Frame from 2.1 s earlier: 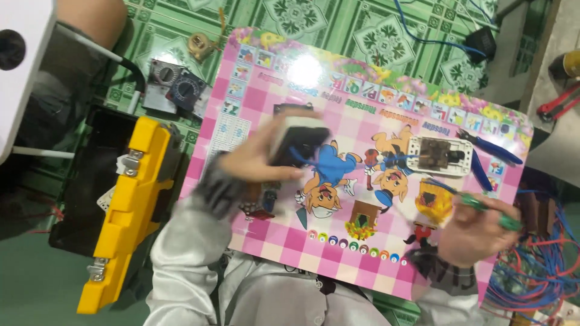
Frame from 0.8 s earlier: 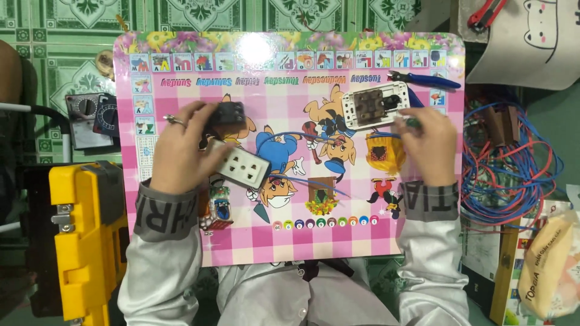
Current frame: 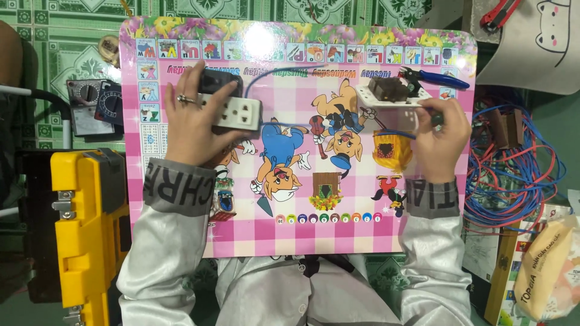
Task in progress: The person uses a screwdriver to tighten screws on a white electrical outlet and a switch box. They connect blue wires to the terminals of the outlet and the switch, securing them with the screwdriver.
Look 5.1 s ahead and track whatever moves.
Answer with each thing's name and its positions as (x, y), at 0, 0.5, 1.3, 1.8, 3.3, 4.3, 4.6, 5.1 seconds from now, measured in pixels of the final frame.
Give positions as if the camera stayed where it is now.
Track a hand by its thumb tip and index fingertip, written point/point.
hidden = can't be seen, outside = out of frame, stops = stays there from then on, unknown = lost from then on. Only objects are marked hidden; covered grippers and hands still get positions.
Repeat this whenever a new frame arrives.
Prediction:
white three-socket outlet with blue leads: (227, 111) (192, 95) stops
black circuit breaker: (220, 83) (182, 67) stops
white switch plate with dark terminal blocks: (394, 93) (383, 121) (297, 160) (299, 162) (302, 155) (291, 133) (287, 132) (286, 131)
green-handled screwdriver: (436, 120) (431, 148) (327, 189) (323, 190) (335, 175) (329, 172) (336, 167) (357, 159)
left hand: (250, 136)/(237, 84) (217, 116)/(196, 66) (287, 184)/(299, 143) (296, 179)/(304, 154) (297, 173)/(310, 165) (283, 156)/(280, 120) (306, 173)/(300, 158) (304, 158)/(300, 164)
right hand: (419, 102)/(419, 105) (417, 129)/(416, 130) (317, 179)/(320, 177) (311, 181)/(315, 177) (319, 170)/(324, 165) (313, 165)/(311, 163) (320, 159)/(318, 156) (332, 148)/(333, 145)

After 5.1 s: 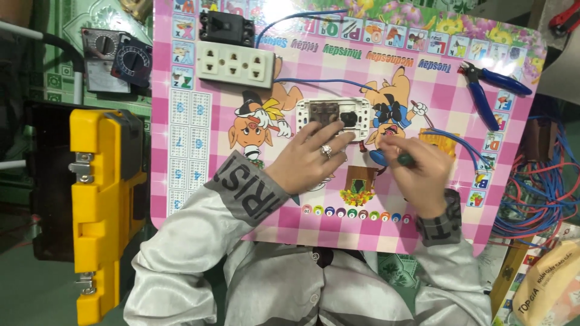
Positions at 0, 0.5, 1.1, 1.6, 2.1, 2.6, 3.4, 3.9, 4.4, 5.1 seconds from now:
white switch plate with dark terminal blocks: (333, 120) (324, 120) (324, 120) (324, 120) (334, 123) (320, 147) stops
green-handled screwdriver: (405, 159) (274, 103) (324, 94) (514, 162) (471, 148) (460, 144) (385, 245) (379, 243) (379, 239) (382, 235)
short blue wire: (460, 144) (460, 144) (460, 144) (460, 144) (446, 139) (440, 137) (408, 208) (405, 208) (399, 204) (396, 198)
left hand: (346, 151)/(341, 156) (263, 101)/(259, 101) (215, 70)/(203, 54) (208, 71)/(209, 74) (327, 161)/(326, 109) (307, 172)/(325, 124) (346, 206)/(342, 219) (347, 217)/(332, 233) (346, 219)/(340, 214) (339, 229)/(344, 208)
right hand: (378, 144)/(380, 140) (285, 103)/(275, 97) (298, 76)/(317, 87) (493, 135)/(498, 130) (446, 140)/(451, 133) (445, 137)/(452, 135) (380, 225)/(376, 220) (377, 224)/(369, 221) (377, 219)/(366, 211) (370, 219)/(365, 213)

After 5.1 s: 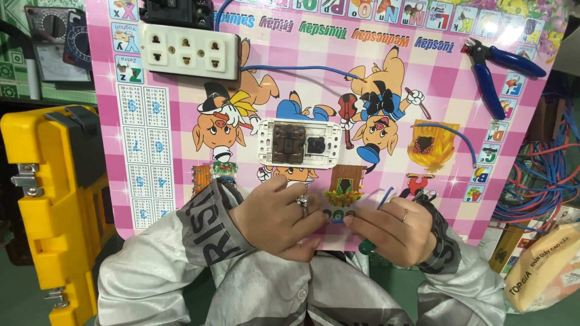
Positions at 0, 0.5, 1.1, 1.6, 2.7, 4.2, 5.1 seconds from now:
white switch plate with dark terminal blocks: (298, 144) (298, 144) (298, 144) (298, 144) (311, 171) (322, 192) (321, 189)
green-handled screwdriver: (366, 246) (361, 243) (360, 239) (362, 247) (382, 190) (383, 223) (371, 202)
short blue wire: (384, 199) (383, 198) (374, 206) (389, 203) (390, 155) (412, 169) (383, 194)
left hand: (319, 239)/(326, 214) (326, 228)/(325, 214) (323, 220)/(320, 211) (326, 220)/(328, 218) (311, 187)/(327, 145) (323, 215)/(331, 167) (313, 202)/(337, 155)
right hand: (353, 228)/(348, 221) (352, 226)/(346, 219) (346, 220)/(345, 213) (352, 229)/(346, 221) (355, 177)/(345, 174) (367, 196)/(364, 196) (358, 173)/(339, 188)

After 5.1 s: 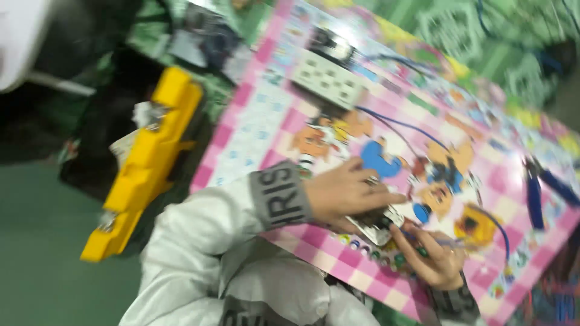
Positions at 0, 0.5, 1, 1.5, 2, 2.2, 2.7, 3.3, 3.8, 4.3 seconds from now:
white switch plate with dark terminal blocks: (375, 222) (376, 197) (357, 177) (358, 177) (363, 175) (370, 168) (394, 162) (391, 170) (387, 174) (390, 180)
green-handled screwdriver: (419, 249) (405, 232) (393, 217) (382, 203) (406, 240) (408, 230) (404, 201) (440, 232) (466, 242) (432, 221)
short blue wire: (442, 241) (448, 201) (435, 212) (428, 222) (428, 224) (437, 217) (443, 192) (440, 210) (424, 202) (418, 209)
left hand: (359, 232)/(404, 198) (353, 202)/(389, 183) (400, 225)/(421, 208) (398, 225)/(409, 222) (402, 228)/(413, 222) (407, 222)/(421, 215) (407, 203)/(421, 197) (406, 210)/(414, 202) (399, 204)/(400, 198) (402, 207)/(414, 197)
right hand: (412, 221)/(395, 226) (395, 201)/(381, 201) (382, 204)/(385, 196) (382, 225)/(381, 224) (389, 230)/(400, 214) (385, 222)/(410, 195) (386, 200)/(411, 183) (424, 215)/(424, 208) (503, 246)/(466, 228) (449, 212)/(435, 216)

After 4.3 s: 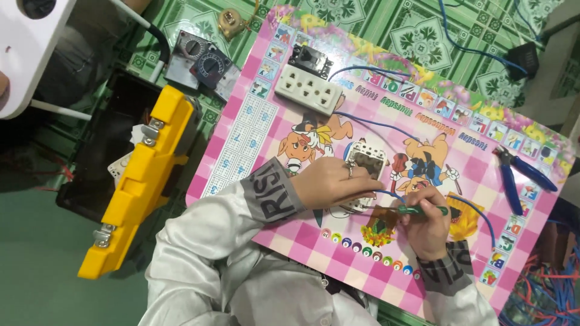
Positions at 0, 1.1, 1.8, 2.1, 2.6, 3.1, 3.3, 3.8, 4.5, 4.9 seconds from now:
green-handled screwdriver: (410, 210) (398, 208) (414, 221) (422, 212) (420, 235) (395, 239) (392, 241) (387, 247) (391, 246) (393, 242)
short blue wire: (388, 194) (377, 176) (365, 191) (362, 188) (344, 181) (327, 163) (323, 163) (352, 187) (383, 191) (388, 196)
left hand: (373, 193)/(384, 184) (370, 185)/(374, 175) (361, 187)/(366, 183) (365, 185)/(368, 180) (368, 184)/(361, 179) (352, 178)/(342, 171) (352, 180)/(343, 171) (363, 184)/(362, 180) (364, 188)/(364, 184) (366, 189)/(367, 184)
right hand: (423, 199)/(412, 205) (410, 202)/(403, 204) (420, 218)/(411, 222) (436, 204)/(425, 211) (406, 218)/(395, 226) (382, 231)/(362, 200) (378, 235)/(361, 207) (379, 231)/(367, 203) (380, 221)/(369, 196) (387, 216)/(376, 191)

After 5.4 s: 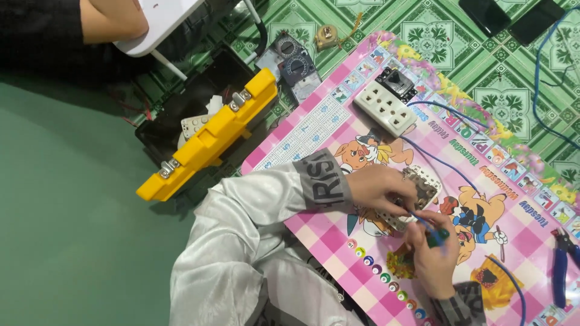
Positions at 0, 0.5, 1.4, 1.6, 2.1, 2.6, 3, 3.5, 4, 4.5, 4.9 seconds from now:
white switch plate with dark terminal blocks: (414, 196) (412, 200) (412, 200) (412, 200) (416, 202) (409, 202) (410, 202) (409, 203) (407, 205) (409, 207) (394, 231)
green-handled screwdriver: (437, 238) (438, 230) (444, 226) (446, 229) (443, 232) (439, 230) (441, 225) (478, 246) (428, 231) (428, 231) hidden
short blue wire: (428, 227) (443, 221) (448, 213) (450, 216) (458, 223) (445, 204) (460, 196) (483, 196) stops
left hand: (406, 213)/(409, 209) outside outside outside (396, 244)/(463, 190) (379, 229)/(438, 194) (386, 231)/(429, 216) (386, 234)/(428, 219) (387, 233)/(429, 208) (388, 233)/(433, 218) (386, 241)/(402, 223)
right hand: (412, 223)/(417, 216) (415, 219)/(416, 216) (425, 211)/(428, 211) (427, 213)/(429, 215) (424, 217)/(425, 218) (415, 207)/(420, 214) (420, 210)/(423, 211) (458, 235)/(490, 213) outside (533, 251)/(539, 246) (387, 161)/(384, 165)

